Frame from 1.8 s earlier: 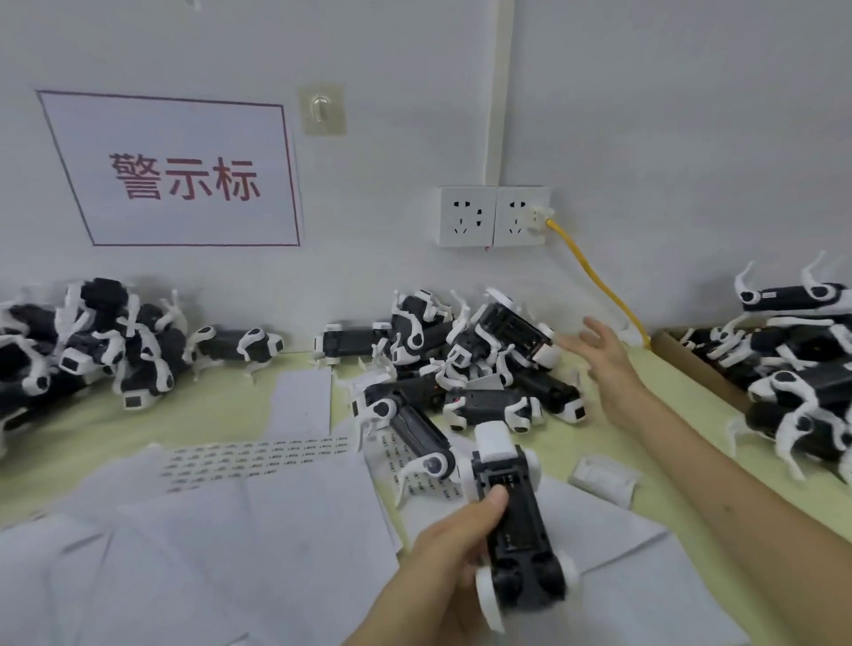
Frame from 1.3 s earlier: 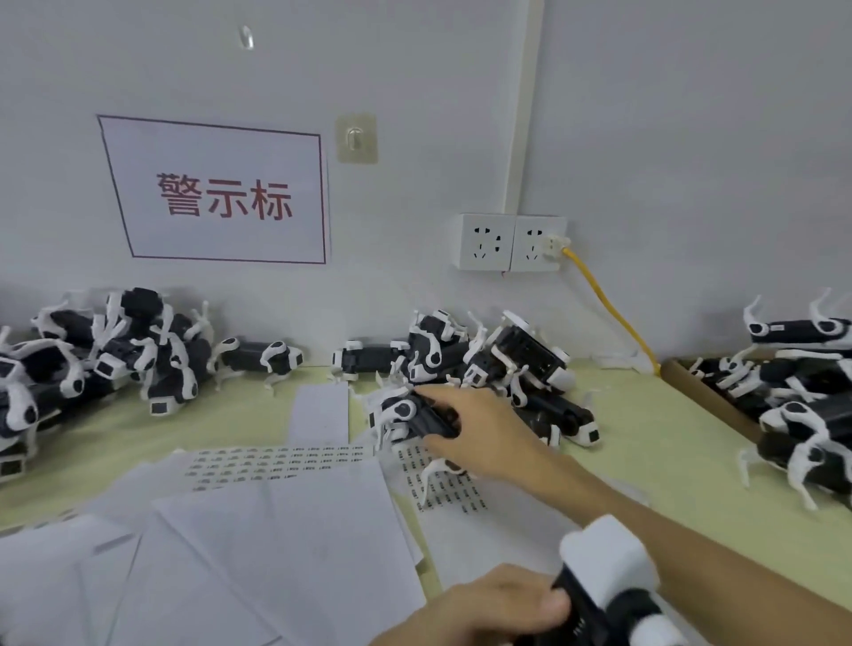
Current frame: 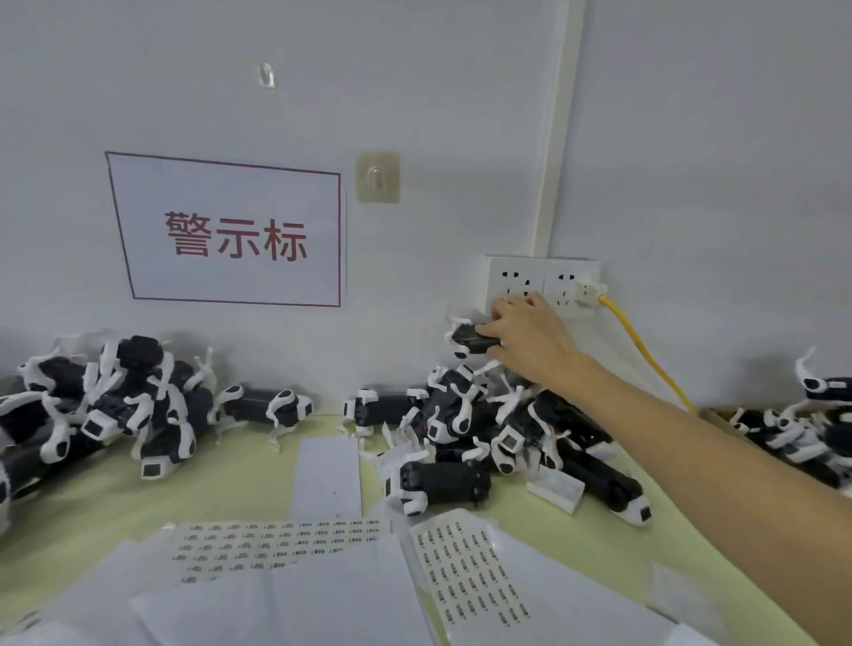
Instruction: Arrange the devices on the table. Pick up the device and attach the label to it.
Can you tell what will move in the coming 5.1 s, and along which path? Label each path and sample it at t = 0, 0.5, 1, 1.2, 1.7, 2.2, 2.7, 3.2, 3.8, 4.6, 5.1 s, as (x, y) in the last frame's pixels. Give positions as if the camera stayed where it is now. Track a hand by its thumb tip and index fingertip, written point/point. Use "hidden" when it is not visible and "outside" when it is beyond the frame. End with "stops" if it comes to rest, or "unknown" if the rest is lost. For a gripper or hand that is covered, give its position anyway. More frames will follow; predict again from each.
black and white robot dog: hidden hidden (488, 570) (495, 584) (573, 527) (594, 513) (615, 535) (621, 538) stops
white sheet of small labels: outside outside outside outside outside outside outside outside outside (512, 634) outside
small white label sticker: hidden hidden hidden hidden hidden hidden hidden hidden hidden outside (541, 564)

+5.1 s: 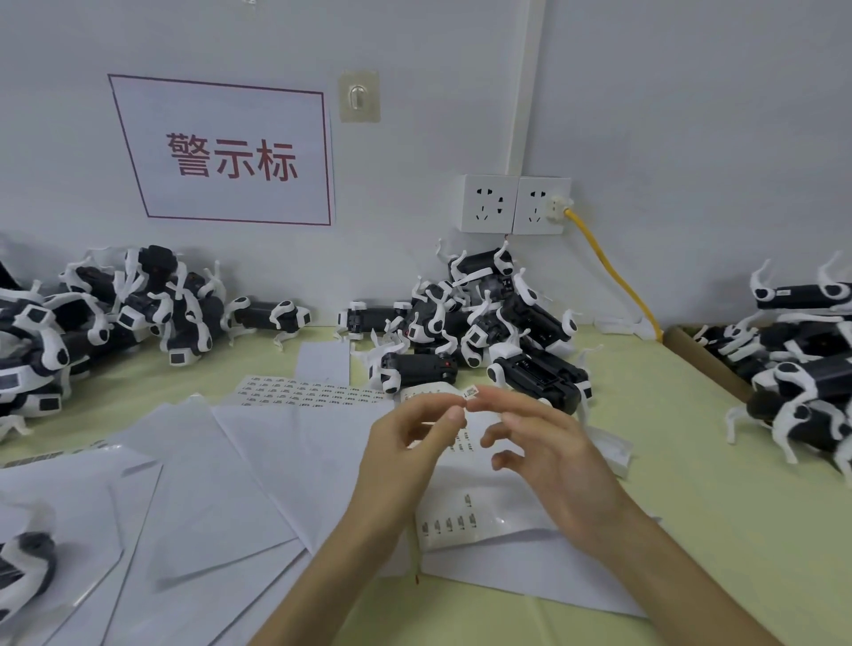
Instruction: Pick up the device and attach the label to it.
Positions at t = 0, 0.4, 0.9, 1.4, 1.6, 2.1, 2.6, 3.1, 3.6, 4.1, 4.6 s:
black and white robot dog: (535, 380) (535, 380) (535, 380) (535, 380) (533, 380) (548, 372) (502, 429) (482, 436) (483, 447) stops
small white label sticker: (469, 393) (445, 402) (470, 427) (492, 428) hidden hidden hidden (515, 405) (494, 422) stops
left hand: (456, 409)/(471, 406) (440, 403)/(454, 406) (461, 417)/(486, 434) (461, 420)/(493, 419) (441, 417)/(469, 415) (450, 418)/(461, 410) (458, 393)/(493, 442) (491, 442)/(510, 439) (502, 463)/(501, 424) (506, 462)/(495, 425) (503, 464)/(493, 424)
right hand: (504, 418)/(470, 393) (487, 426)/(470, 400) (486, 432)/(475, 418) (501, 431)/(504, 434) (522, 404)/(532, 360) (538, 395)/(596, 341) (559, 413)/(529, 368) (520, 403)/(518, 404) (494, 420)/(493, 423) stops

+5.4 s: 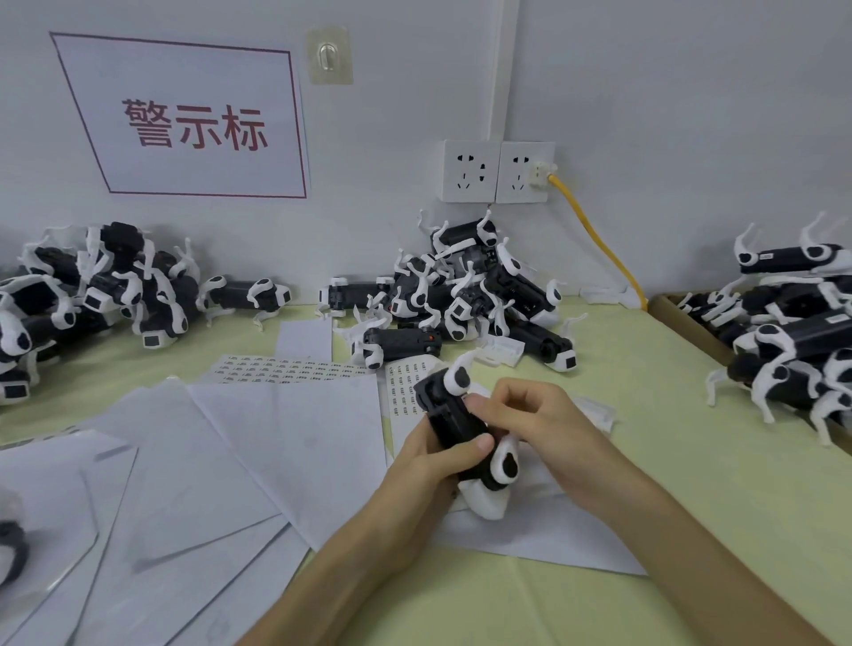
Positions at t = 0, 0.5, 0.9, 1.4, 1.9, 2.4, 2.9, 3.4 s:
black and white robot dog: (462, 429) (466, 447) (465, 451) (465, 451) (461, 435) (515, 439) outside hidden
small white label sticker: (466, 400) (469, 413) (472, 424) (469, 415) (466, 407) (535, 429) hidden hidden
left hand: (492, 446)/(494, 422) (498, 462)/(504, 431) (495, 468)/(505, 454) (494, 473)/(512, 454) (502, 441)/(491, 420) (449, 387)/(501, 435) (421, 384)/(464, 416) (423, 389)/(460, 417)
right hand: (465, 401)/(502, 425) (463, 420)/(475, 420) (469, 422)/(477, 424) (452, 424)/(458, 416) (544, 376)/(537, 371) (550, 395)/(538, 405) (692, 309)/(660, 305) (554, 367)/(581, 337)

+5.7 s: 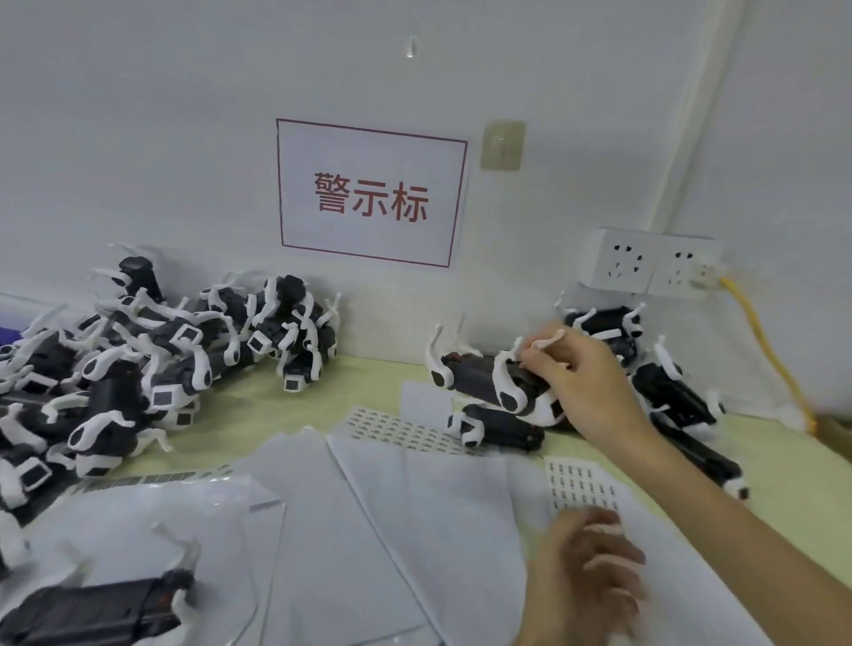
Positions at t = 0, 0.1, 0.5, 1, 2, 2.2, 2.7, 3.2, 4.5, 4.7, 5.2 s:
black and white robot dog: (490, 380) (546, 418) (538, 487) (526, 512) (545, 525) (547, 526) (550, 529) (544, 525) (549, 536) (543, 529) (547, 528)
white sheet of small labels: (626, 526) (626, 526) (626, 526) (626, 526) (626, 526) (626, 526) (626, 526) (661, 572) outside stops
small white label sticker: hidden hidden hidden hidden hidden hidden hidden (617, 595) (624, 507) (619, 511) (636, 518)
right hand: (522, 351)/(518, 359) (587, 396)/(583, 401) (661, 519)/(648, 490) outside/(606, 600) (614, 618)/(614, 603) (613, 612)/(618, 613) (627, 615)/(626, 593) (615, 609)/(606, 586) (679, 521)/(624, 506) (659, 535)/(617, 513) (645, 535)/(626, 510)

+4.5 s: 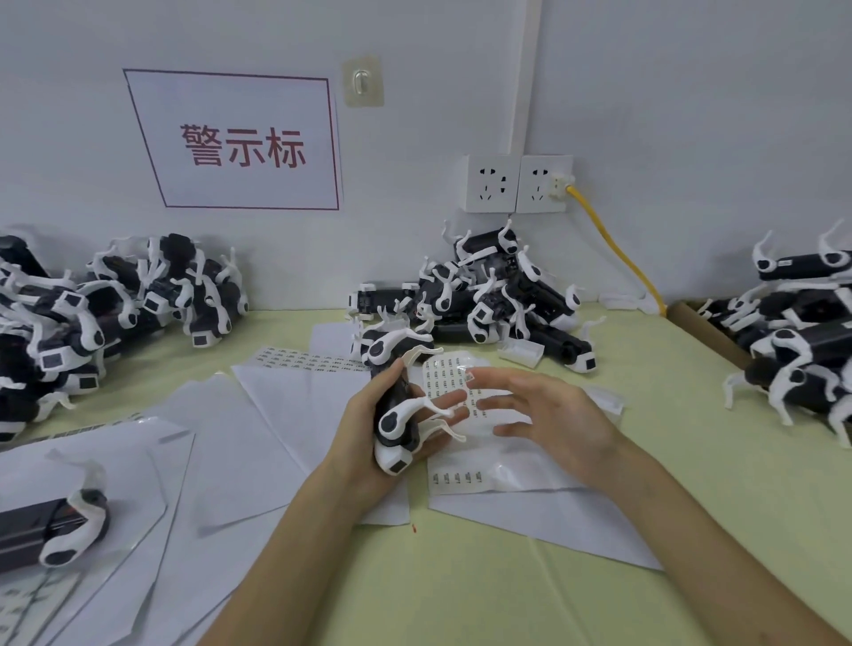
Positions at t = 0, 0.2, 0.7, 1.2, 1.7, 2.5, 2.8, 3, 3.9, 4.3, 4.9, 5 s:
black and white robot dog: (394, 401) (392, 398) (390, 394) (406, 397) (416, 399) (440, 392) (452, 399) (455, 399) (459, 403) stops
small white label sticker: (469, 377) (462, 379) (487, 388) (477, 384) (484, 398) (468, 374) (466, 376) (469, 377) (474, 382) stops
left hand: (413, 363)/(433, 393) (405, 356)/(427, 379) (404, 354)/(425, 384) (435, 364)/(467, 375) (447, 372)/(464, 390) (472, 402)/(471, 385) (486, 408)/(476, 379) (494, 411)/(477, 380) (497, 419)/(476, 384) (496, 420)/(475, 385) (495, 427)/(478, 390) (495, 429)/(479, 391)
right hand: (510, 379)/(468, 376) (492, 391)/(460, 381) (495, 399)/(479, 383) (481, 397)/(477, 381) (483, 399)/(490, 400) (478, 377)/(467, 369) (477, 381)/(467, 372) (477, 380)/(472, 372) (475, 381)/(475, 380) (475, 383)/(475, 380) (479, 387)/(478, 385) (478, 389)/(478, 387)

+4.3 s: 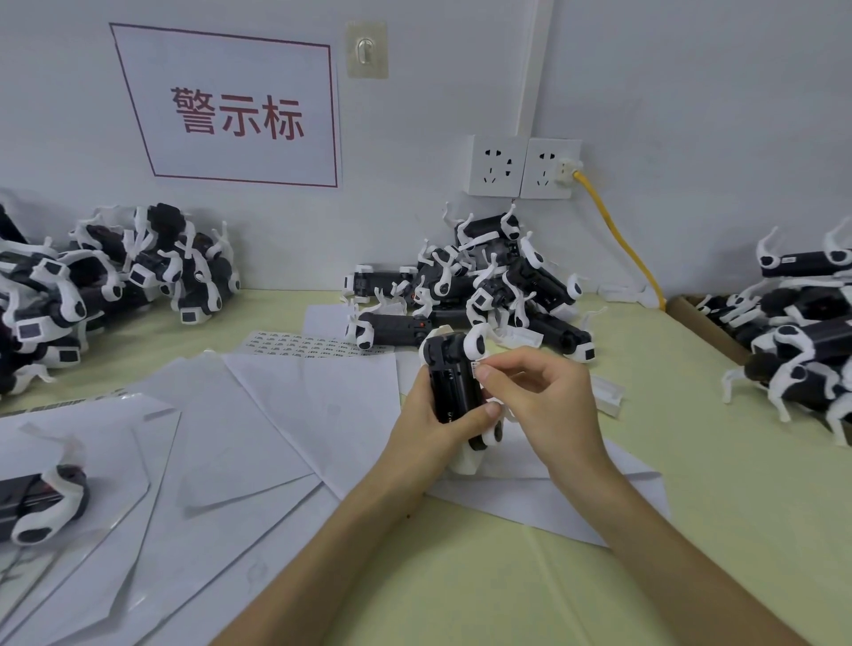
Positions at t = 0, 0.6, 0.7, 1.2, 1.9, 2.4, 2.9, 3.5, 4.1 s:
black and white robot dog: (458, 390) (459, 393) (459, 394) (454, 395) (462, 409) (464, 410) (462, 408) (452, 395) (488, 436)
small white label sticker: (475, 369) (475, 371) (475, 373) (470, 373) hidden hidden hidden (461, 367) (505, 411)
left hand: (495, 407)/(474, 370) (494, 414)/(478, 376) (494, 416)/(479, 377) (492, 410)/(476, 375) (492, 430)/(501, 409) (497, 425)/(498, 402) (492, 426)/(491, 410) (485, 393)/(485, 394) (510, 414)/(518, 420)
right hand: (475, 368)/(476, 365) (479, 373)/(479, 371) (477, 374)/(479, 373) (471, 369)/(475, 390) (477, 376)/(474, 404) (464, 375)/(480, 408) (468, 377)/(483, 411) (530, 349)/(514, 372) (505, 370)/(496, 403)

